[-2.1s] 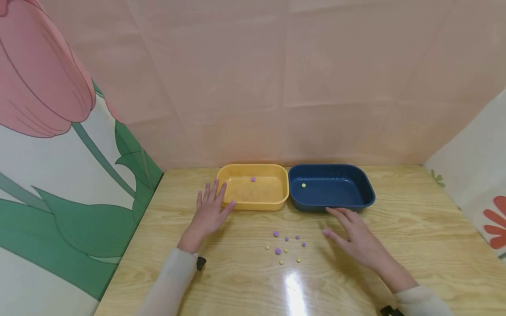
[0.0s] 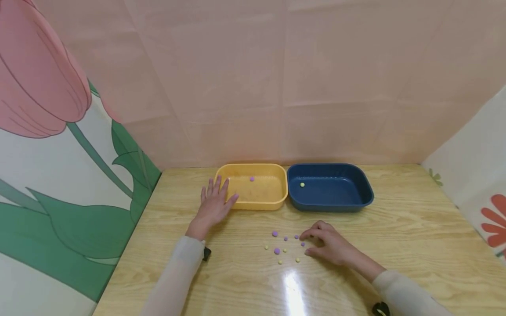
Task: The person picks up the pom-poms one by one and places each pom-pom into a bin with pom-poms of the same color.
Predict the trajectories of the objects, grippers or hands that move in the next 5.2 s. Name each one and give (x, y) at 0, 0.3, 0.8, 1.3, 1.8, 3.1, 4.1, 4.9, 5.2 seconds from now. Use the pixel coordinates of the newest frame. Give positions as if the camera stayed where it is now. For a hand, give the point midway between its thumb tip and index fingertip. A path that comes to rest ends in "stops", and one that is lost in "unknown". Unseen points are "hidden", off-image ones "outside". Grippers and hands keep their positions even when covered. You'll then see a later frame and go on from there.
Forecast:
small purple pom-pom: (303, 245) (303, 245) (303, 245) (298, 231) (292, 220) (274, 190) hidden (268, 201) (268, 201)
right hand: (312, 246) (311, 246) (312, 246) (308, 231) (301, 220) (282, 189) (276, 176) (283, 181) (288, 188)

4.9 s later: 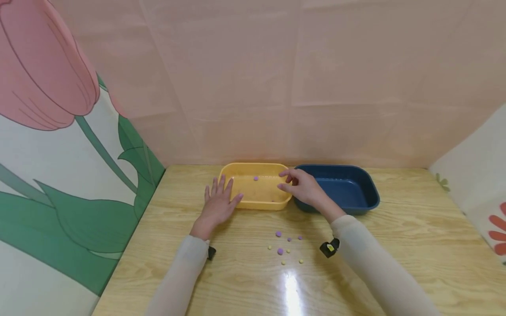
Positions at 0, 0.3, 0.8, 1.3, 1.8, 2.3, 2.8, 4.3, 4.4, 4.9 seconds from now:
small purple pom-pom: (300, 237) (300, 237) (300, 237) (300, 237) (300, 237) (300, 237) (300, 237) (292, 211) (290, 209) (284, 198)
right hand: (288, 182) (293, 189) (304, 207) (311, 222) (312, 232) (310, 236) (309, 240) (301, 212) (299, 209) (292, 199)

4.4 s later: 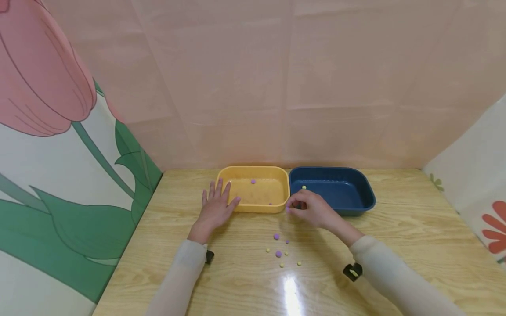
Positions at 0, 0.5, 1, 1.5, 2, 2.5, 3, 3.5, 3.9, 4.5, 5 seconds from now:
small purple pom-pom: (288, 211) (282, 200) (276, 194) (273, 186) (271, 181) (271, 178) (280, 202) stops
right hand: (297, 211) (290, 201) (285, 195) (281, 187) (278, 182) (279, 178) (281, 172) (282, 176) (285, 186) (291, 204) (294, 213)

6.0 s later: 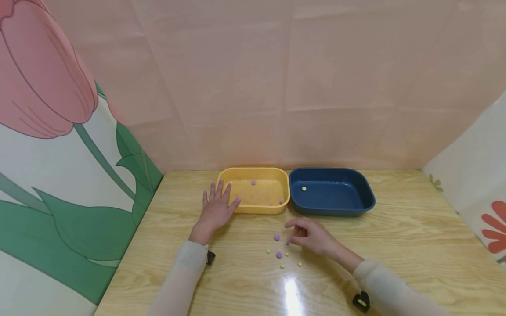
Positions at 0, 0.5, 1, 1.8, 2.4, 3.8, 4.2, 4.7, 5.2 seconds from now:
small purple pom-pom: (288, 243) (288, 243) (288, 243) (286, 242) (285, 227) (274, 201) (273, 195) (272, 188) (272, 183)
right hand: (297, 234) (296, 239) (296, 244) (295, 243) (294, 227) (281, 202) (281, 196) (280, 188) (280, 184)

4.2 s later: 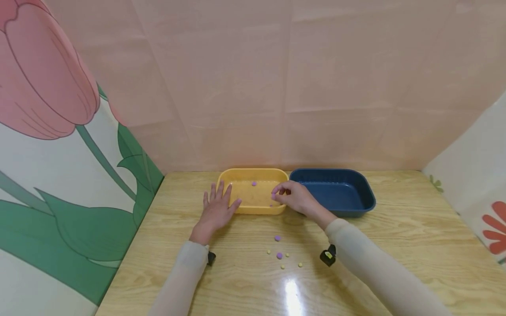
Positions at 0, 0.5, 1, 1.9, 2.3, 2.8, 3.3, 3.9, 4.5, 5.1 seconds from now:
small purple pom-pom: (274, 196) (272, 189) (272, 184) (260, 198) stops
right hand: (281, 197) (280, 189) (280, 184) (281, 181) (284, 190) (289, 213) (290, 222) (287, 231) (285, 237) (286, 241)

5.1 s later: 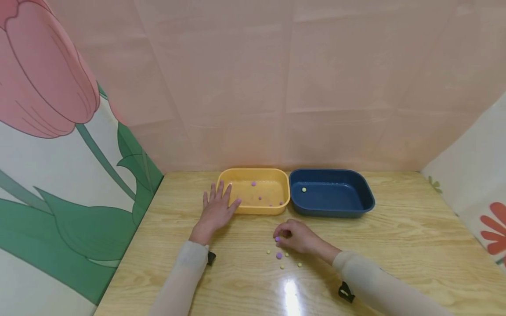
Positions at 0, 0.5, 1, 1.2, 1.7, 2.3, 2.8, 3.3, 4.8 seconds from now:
large purple pom-pom: (277, 240) (275, 228) (273, 211) (273, 206) (271, 196) (270, 187) (270, 183) (273, 186) (273, 186)
right hand: (285, 241) (284, 230) (281, 213) (280, 207) (279, 197) (276, 187) (277, 184) (280, 177) (287, 208)

